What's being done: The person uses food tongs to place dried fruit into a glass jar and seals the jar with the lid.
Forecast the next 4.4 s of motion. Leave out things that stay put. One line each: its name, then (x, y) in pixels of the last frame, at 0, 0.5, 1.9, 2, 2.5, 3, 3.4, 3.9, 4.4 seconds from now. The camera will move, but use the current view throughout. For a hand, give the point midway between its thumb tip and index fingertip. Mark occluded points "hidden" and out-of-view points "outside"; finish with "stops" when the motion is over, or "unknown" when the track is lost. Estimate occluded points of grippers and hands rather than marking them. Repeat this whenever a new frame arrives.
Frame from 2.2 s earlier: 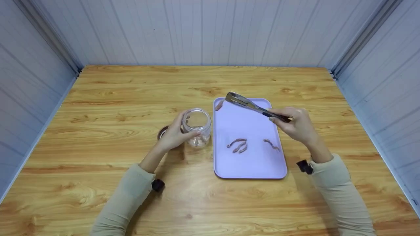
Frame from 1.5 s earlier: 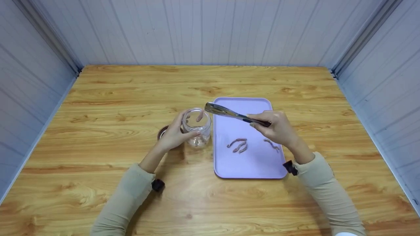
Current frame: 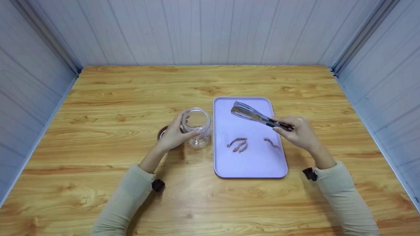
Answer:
metal food tongs: (261, 118) (269, 128) (269, 139) (269, 139) (269, 138) (273, 129) (275, 123) (271, 115) (261, 111)
long dried fruit strip: (236, 140) (236, 140) (235, 139) (235, 139) (234, 137) (235, 124) (236, 116) (235, 115) (225, 111)
right hand: (271, 124) (278, 132) (279, 141) (279, 141) (280, 141) (283, 133) (286, 127) (281, 120) (272, 116)

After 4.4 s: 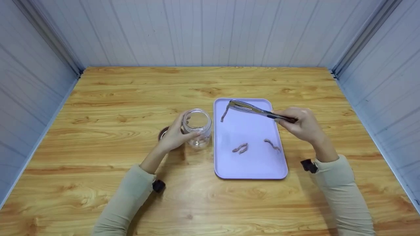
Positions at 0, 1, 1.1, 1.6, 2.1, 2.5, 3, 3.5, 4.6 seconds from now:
metal food tongs: (262, 112) (235, 109) (234, 110) (233, 118) (252, 117) (268, 123) (274, 137) (274, 142) (273, 145)
long dried fruit strip: (226, 112) (200, 112) (200, 114) hidden hidden hidden hidden hidden hidden
right hand: (273, 117) (247, 113) (246, 114) (244, 120) (263, 121) (278, 128) (284, 139) (283, 144) (283, 147)

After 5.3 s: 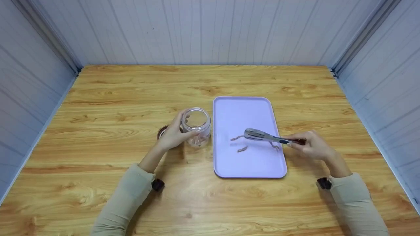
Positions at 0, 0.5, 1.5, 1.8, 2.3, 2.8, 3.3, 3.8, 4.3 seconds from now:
metal food tongs: (274, 138) (273, 129) (250, 112) (242, 113) (237, 115) (249, 114) (267, 122) (275, 136) (276, 145)
thin dried fruit strip: (238, 137) (234, 127) (210, 113) (203, 115) hidden hidden hidden hidden hidden
right hand: (283, 142) (283, 132) (262, 116) (254, 116) (249, 116) (261, 117) (277, 125) (284, 138) (286, 147)

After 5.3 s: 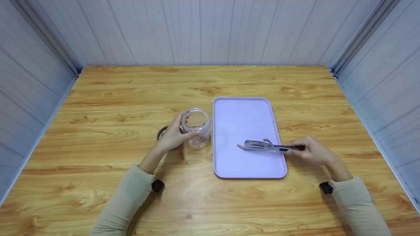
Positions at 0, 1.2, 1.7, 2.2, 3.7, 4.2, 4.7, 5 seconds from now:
metal food tongs: (274, 147) (264, 130) (252, 122) (241, 116) (266, 113) (281, 124) (288, 134) (291, 138)
short dried fruit strip: (242, 147) (229, 129) (216, 122) (205, 116) hidden hidden hidden hidden
right hand: (283, 149) (274, 132) (263, 124) (252, 118) (276, 117) (291, 127) (298, 137) (300, 141)

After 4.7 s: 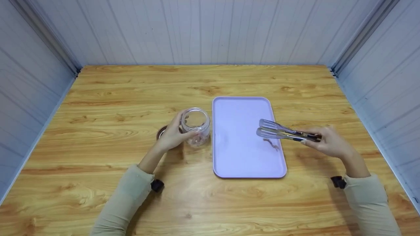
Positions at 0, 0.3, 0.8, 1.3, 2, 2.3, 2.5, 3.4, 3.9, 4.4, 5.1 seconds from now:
metal food tongs: (288, 134) (291, 137) (293, 139) (292, 141) (287, 139) (279, 133) (274, 131) (246, 116) (232, 109) (222, 110) (226, 113)
wavy dried fruit strip: (271, 144) (271, 144) (271, 144) (273, 144) (266, 142) (257, 137) (253, 134) (224, 121) (209, 113) (200, 114) hidden
right hand: (297, 136) (300, 140) (303, 142) (302, 144) (297, 141) (289, 136) (284, 134) (258, 118) (244, 111) (234, 113) (237, 115)

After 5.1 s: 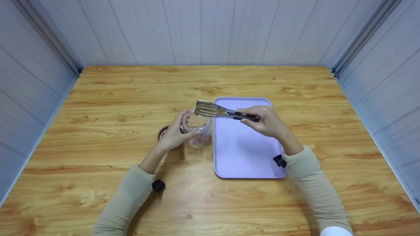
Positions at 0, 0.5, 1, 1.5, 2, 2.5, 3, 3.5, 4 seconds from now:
metal food tongs: (227, 113) (249, 104) (263, 102) (278, 102) (291, 109) (296, 113) (298, 117) (298, 121) (299, 133)
right hand: (238, 116) (256, 110) (269, 110) (283, 111) (295, 116) (300, 120) (302, 124) (301, 127) (296, 129)

